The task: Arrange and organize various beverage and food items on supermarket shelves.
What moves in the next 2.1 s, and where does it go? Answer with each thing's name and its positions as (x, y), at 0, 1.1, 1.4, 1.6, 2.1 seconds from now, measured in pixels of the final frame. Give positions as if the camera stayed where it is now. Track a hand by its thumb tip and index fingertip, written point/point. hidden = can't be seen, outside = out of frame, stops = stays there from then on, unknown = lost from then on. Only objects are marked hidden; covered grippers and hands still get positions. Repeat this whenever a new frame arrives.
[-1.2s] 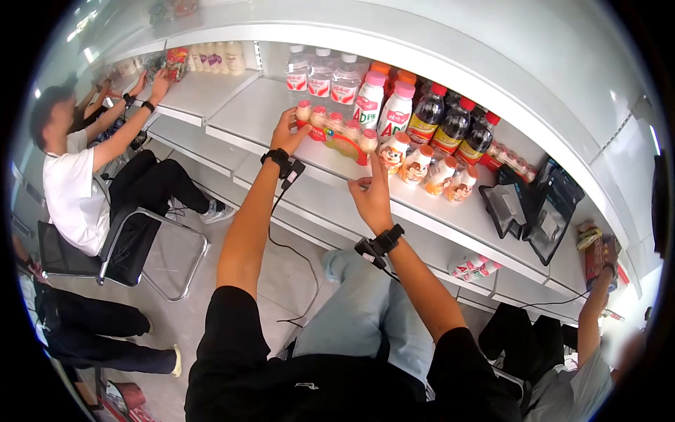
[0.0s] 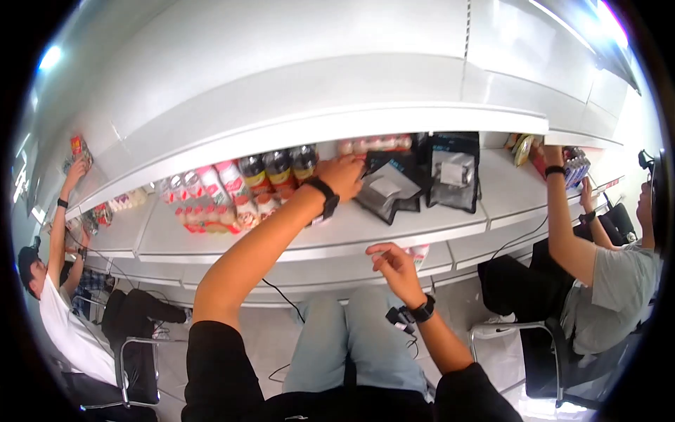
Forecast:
multipack of small red-capped yogurt drinks: (374, 145) (397, 130) (397, 205) (364, 287) (267, 271)
left hand: (359, 182)/(357, 167) (367, 134)/(365, 114) (345, 223)/(343, 203) (307, 304)/(299, 290) (236, 294)/(217, 270)
right hand: (375, 259)/(370, 253) (436, 269)/(433, 260) (425, 276)/(441, 247) (388, 305)/(415, 257) (310, 260)/(315, 238)

